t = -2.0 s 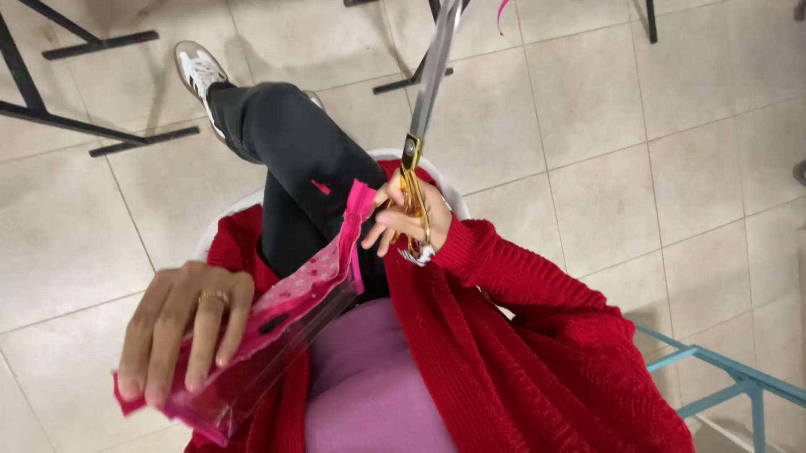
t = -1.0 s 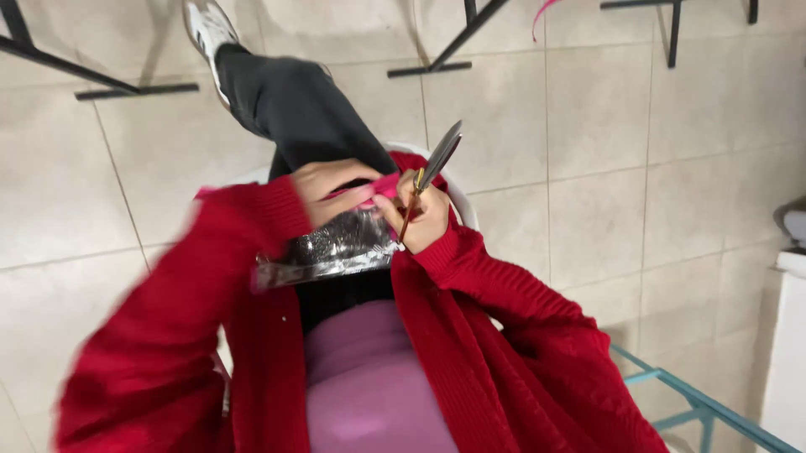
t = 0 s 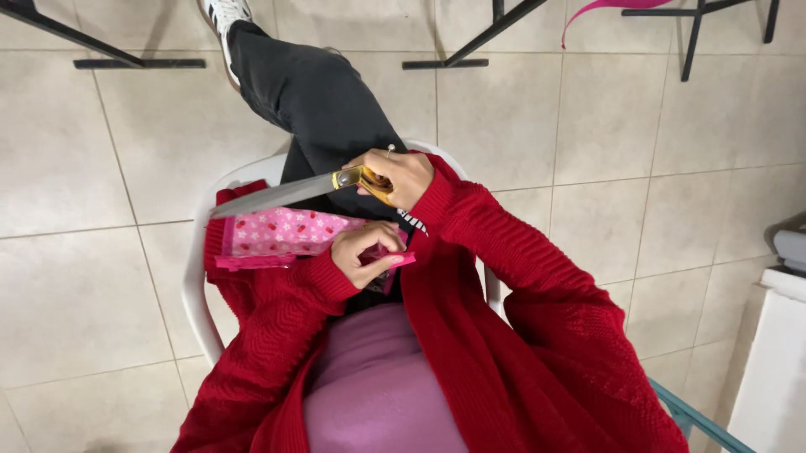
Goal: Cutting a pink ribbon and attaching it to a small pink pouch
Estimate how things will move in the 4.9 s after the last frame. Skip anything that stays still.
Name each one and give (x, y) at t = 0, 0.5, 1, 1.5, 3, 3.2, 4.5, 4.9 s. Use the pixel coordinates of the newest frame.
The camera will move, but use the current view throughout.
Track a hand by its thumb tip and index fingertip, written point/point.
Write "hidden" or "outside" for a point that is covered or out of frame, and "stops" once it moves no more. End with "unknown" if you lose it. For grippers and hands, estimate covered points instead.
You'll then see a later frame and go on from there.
pink and clear zipper pouch: (300, 244) (300, 231) (309, 224) (306, 228) (292, 224) (288, 224) (317, 253) (320, 240)
gold-handled scissors: (343, 179) outside (525, 42) (417, 237) (418, 243) (414, 239) (452, 208) (445, 231)
left hand: (405, 256)/(396, 255) (399, 213)/(389, 216) (380, 178)/(378, 182) (381, 194)/(379, 193) (379, 204)/(374, 206) (370, 191)/(366, 199) (387, 215)/(389, 210) (403, 223)/(399, 214)
right hand: (347, 189)/(365, 177) (410, 4)/outside (497, 64)/(499, 85) (424, 275)/(427, 275) (419, 278)/(429, 279) (419, 278)/(422, 277) (459, 259)/(464, 222) (453, 274)/(460, 248)

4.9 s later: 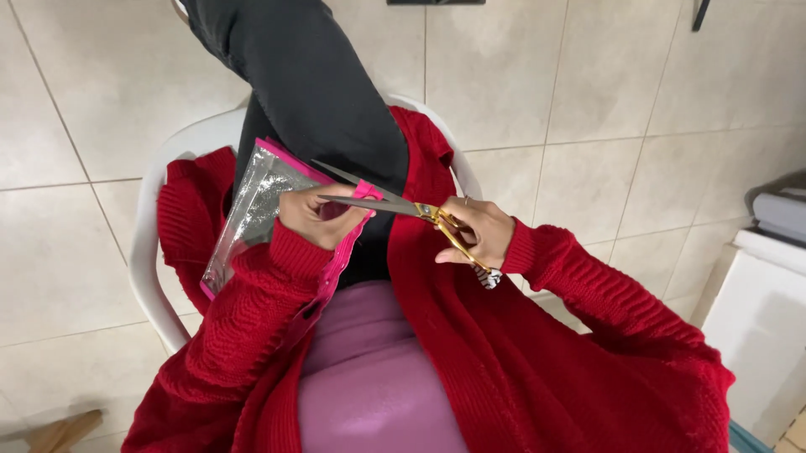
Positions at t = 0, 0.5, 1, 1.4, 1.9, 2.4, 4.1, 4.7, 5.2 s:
gold-handled scissors: (426, 211) (423, 207) (434, 211) (436, 209) (415, 206) (403, 206) (408, 213) (408, 208) (414, 210)
left hand: (377, 206)/(372, 196) (369, 203)/(362, 189) (369, 206)/(367, 195) (367, 205)/(363, 195) (364, 206)/(362, 196) (364, 214)/(353, 197) (347, 198)/(359, 200) (366, 222)/(360, 205) (351, 226)/(353, 213)
right hand: (433, 261)/(441, 230) (431, 258)/(447, 229) (441, 257)/(462, 232) (446, 256)/(464, 230) (441, 244)/(447, 224) (438, 245)/(413, 209) (438, 246)/(420, 218) (438, 241)/(416, 205) (444, 239)/(431, 218)

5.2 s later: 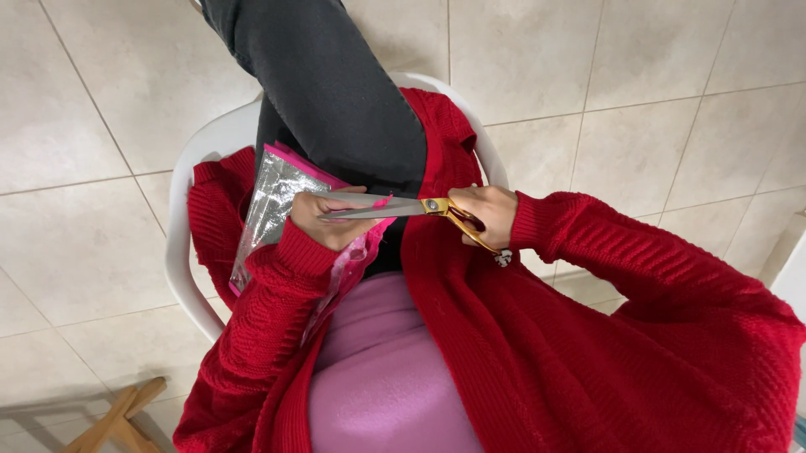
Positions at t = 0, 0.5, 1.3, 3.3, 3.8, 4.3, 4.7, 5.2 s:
pink and clear zipper pouch: (292, 233) (293, 232) (291, 236) (232, 313) (362, 221) (368, 187) (352, 190) (349, 190)
left hand: (368, 225)/(370, 210) (380, 215)/(376, 203) (367, 215)/(378, 221) (145, 251)/(129, 245) (240, 181)/(225, 159) (267, 157)/(260, 140) (269, 152)/(232, 118) (254, 142)/(242, 133)
right hand: (466, 233)/(452, 211) (469, 232)/(466, 218) (441, 219)/(455, 205) (412, 183)/(368, 70) (408, 166)/(377, 112) unknown

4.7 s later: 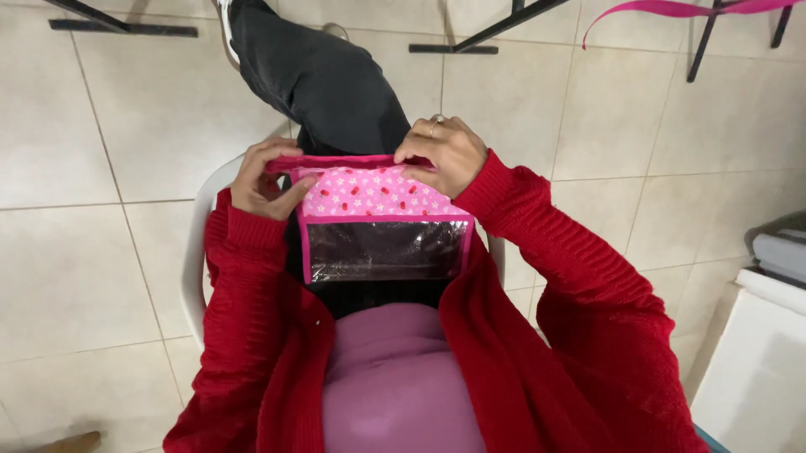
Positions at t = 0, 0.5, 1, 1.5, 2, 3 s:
pink and clear zipper pouch: (384, 219) (379, 220) (371, 225) (367, 227) (363, 231) (379, 223)
left hand: (317, 181)/(292, 150) (304, 171)/(296, 163) (303, 179)/(323, 208) (311, 202)/(313, 204) (327, 206)/(325, 203) (322, 203)/(319, 209)
right hand: (397, 172)/(399, 160) (395, 163)/(399, 157) (395, 201)/(406, 211) (383, 211)/(394, 214) (321, 200)/(316, 200) (296, 185)/(295, 181)

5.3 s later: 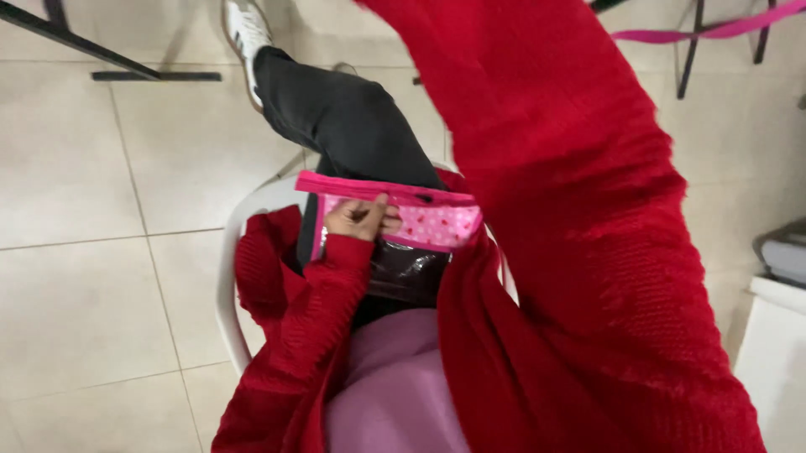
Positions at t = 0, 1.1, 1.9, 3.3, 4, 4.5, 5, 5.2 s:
pink and clear zipper pouch: (397, 234) (400, 231) (396, 215) (455, 260) (418, 239) (379, 195) (388, 195) (382, 191)
left hand: (396, 196)/(397, 205) (414, 204)/(410, 199) (452, 220)/(442, 230) (372, 271)/(378, 265) (356, 227)/(356, 219) (282, 177)/(283, 164) (305, 185)/(289, 170) (303, 182)/(298, 175)

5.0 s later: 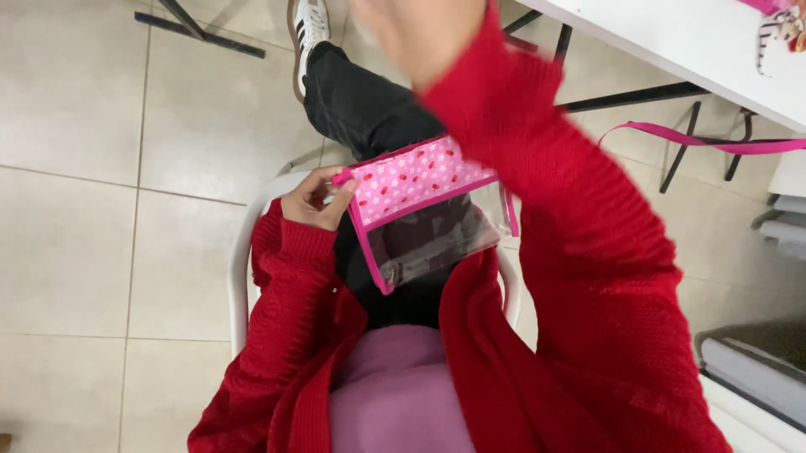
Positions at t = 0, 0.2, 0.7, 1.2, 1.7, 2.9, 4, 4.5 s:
pink and clear zipper pouch: (426, 211) (428, 206) (435, 210) (467, 197) (466, 314) (488, 330) (490, 326) (477, 324)
left hand: (350, 183)/(340, 165) (349, 180)/(346, 172) (373, 208)/(381, 210) (441, 285)/(454, 242) (448, 321)/(447, 322) (499, 306)/(499, 301) (485, 290)/(498, 289) (480, 291)/(487, 291)
right hand: (345, 43)/(356, 55) (370, 165)/(371, 166) (407, 186)/(413, 176) (450, 274)/(453, 273) (519, 328)/(510, 298) (535, 297)/(536, 297) (542, 301)/(534, 293) (513, 293)/(506, 287)

